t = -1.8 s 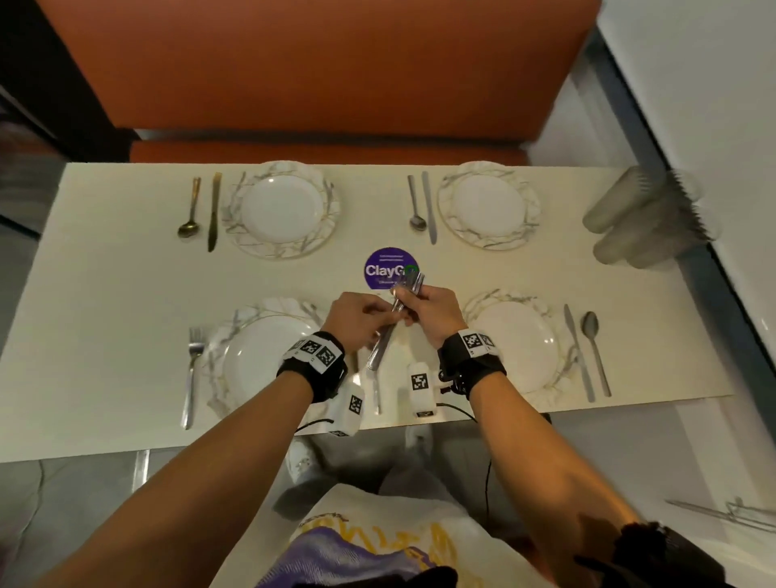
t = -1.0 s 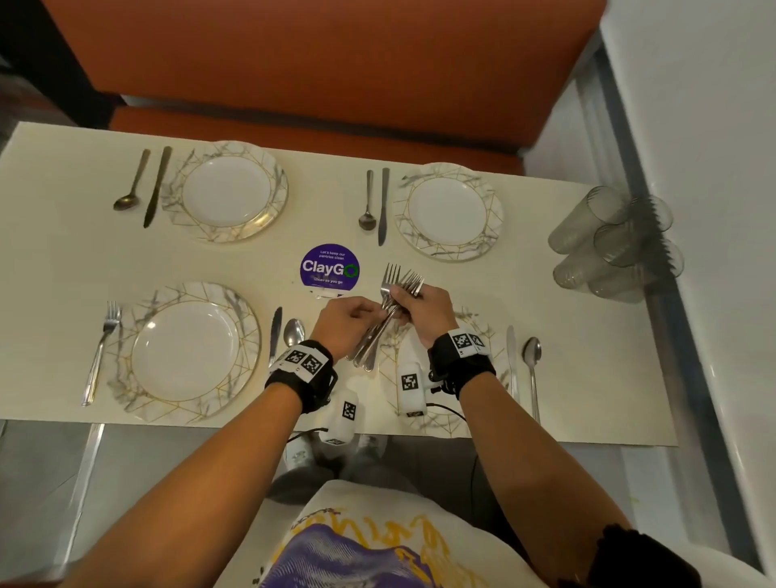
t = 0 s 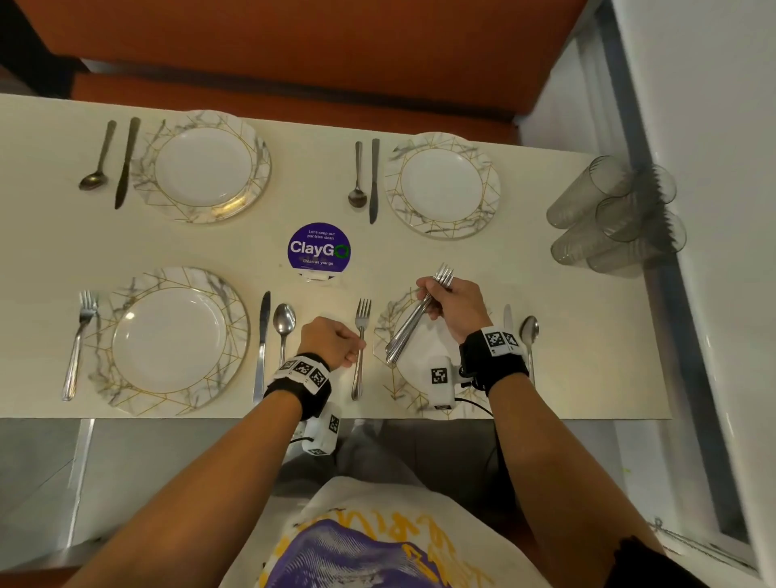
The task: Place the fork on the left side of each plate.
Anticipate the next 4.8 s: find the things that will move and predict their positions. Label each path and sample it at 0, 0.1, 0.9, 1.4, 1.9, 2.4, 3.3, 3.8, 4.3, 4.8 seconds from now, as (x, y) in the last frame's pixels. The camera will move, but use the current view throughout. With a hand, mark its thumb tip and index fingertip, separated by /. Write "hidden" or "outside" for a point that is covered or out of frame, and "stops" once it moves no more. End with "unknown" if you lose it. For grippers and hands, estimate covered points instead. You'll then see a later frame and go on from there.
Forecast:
silver fork: hidden hidden hidden hidden hidden hidden hidden (476, 187) (504, 196) (501, 184)
silver fork: (417, 314) (417, 316) (389, 313) (361, 312) (334, 309) (306, 326) (402, 213) (477, 187) (437, 209) (432, 209)
left hand: (356, 345)/(357, 347) (359, 346)/(357, 348) (388, 305)/(382, 310) (363, 310)/(370, 316) (325, 312)/(337, 311) (311, 317)/(323, 322) (394, 212)/(396, 214) (465, 182)/(466, 188) (424, 198)/(427, 203) (419, 200)/(419, 205)
right hand: (430, 284)/(419, 288) (429, 286)/(419, 288) (400, 278)/(388, 282) (380, 275)/(372, 277) (368, 294)/(368, 281) (370, 300)/(352, 280) (424, 248)/(429, 239) (479, 203)/(478, 201) (507, 209)/(501, 209) (504, 200)/(502, 198)

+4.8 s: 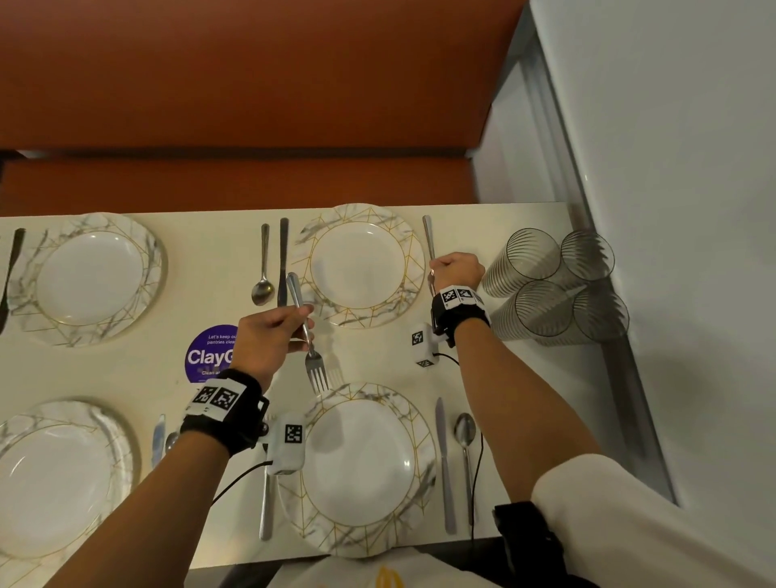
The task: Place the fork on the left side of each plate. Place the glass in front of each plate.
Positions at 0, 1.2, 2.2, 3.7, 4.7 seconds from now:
silver fork: (307, 335) (247, 324) (180, 275) (175, 267) (175, 267)
ribbed clear glass: (587, 315) (587, 315) (587, 315) (587, 315) (573, 304)
left hand: (307, 310)/(312, 312) (237, 320)/(238, 313) (107, 373)/(118, 372) (210, 368)/(221, 368) (541, 347)/(558, 293)
right hand: (436, 269)/(433, 267) (258, 326)/(259, 322) (180, 288)/(183, 288) (275, 340)/(267, 337) (594, 333)/(609, 294)

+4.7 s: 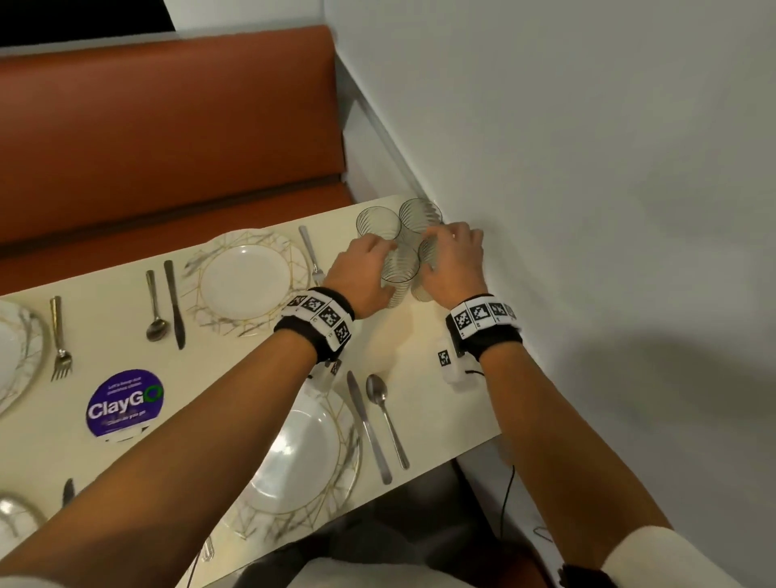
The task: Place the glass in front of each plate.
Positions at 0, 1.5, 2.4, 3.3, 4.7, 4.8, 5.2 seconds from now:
ribbed clear glass: (395, 270) outside outside outside hidden hidden hidden
ribbed clear glass: (429, 262) (101, 368) outside (24, 442) outside stops
left hand: (392, 290)/(391, 246) outside outside outside (322, 246)/(313, 225) (358, 239)/(347, 212) (392, 265)/(386, 208)
right hand: (427, 267)/(427, 235) (8, 429)/(31, 348) outside outside (386, 252)/(386, 232) (406, 240)/(408, 215) (412, 250)/(419, 195)

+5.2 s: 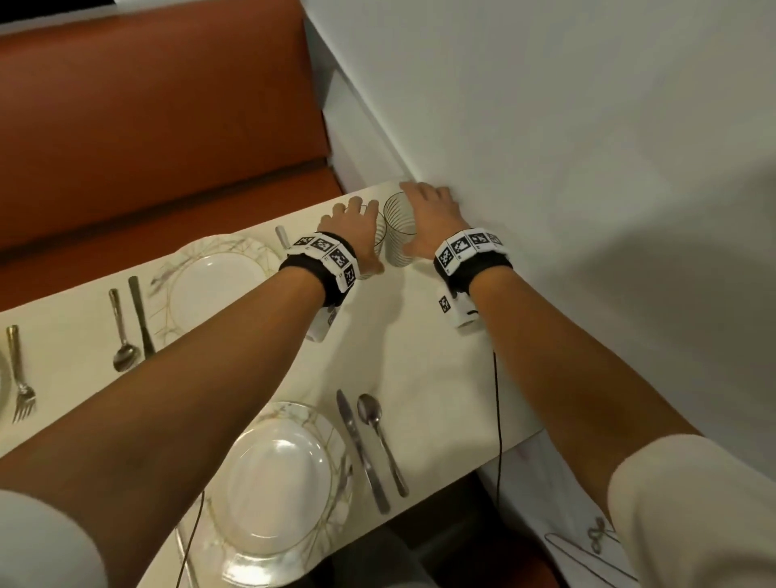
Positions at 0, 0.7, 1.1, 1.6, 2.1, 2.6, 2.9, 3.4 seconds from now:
ribbed clear glass: (373, 234) (268, 302) (179, 365) (179, 380) (167, 372) (154, 375) (150, 380) (140, 387)
ribbed clear glass: (403, 223) (338, 279) (269, 342) (268, 348) (313, 348) (326, 349) stops
left hand: (381, 270)/(371, 203) (280, 322)/(245, 269) (188, 393)/(127, 336) (194, 409)/(114, 365) (185, 399)/(139, 384) (172, 402)/(132, 386) (169, 404)/(127, 387) (150, 455)/(103, 429)
right hand: (402, 252)/(408, 186) (320, 306)/(337, 244) (232, 386)/(243, 315) (209, 405)/(259, 318) (268, 399)/(298, 353) (286, 401)/(315, 354) (286, 402)/(315, 355) (294, 413)/(319, 381)

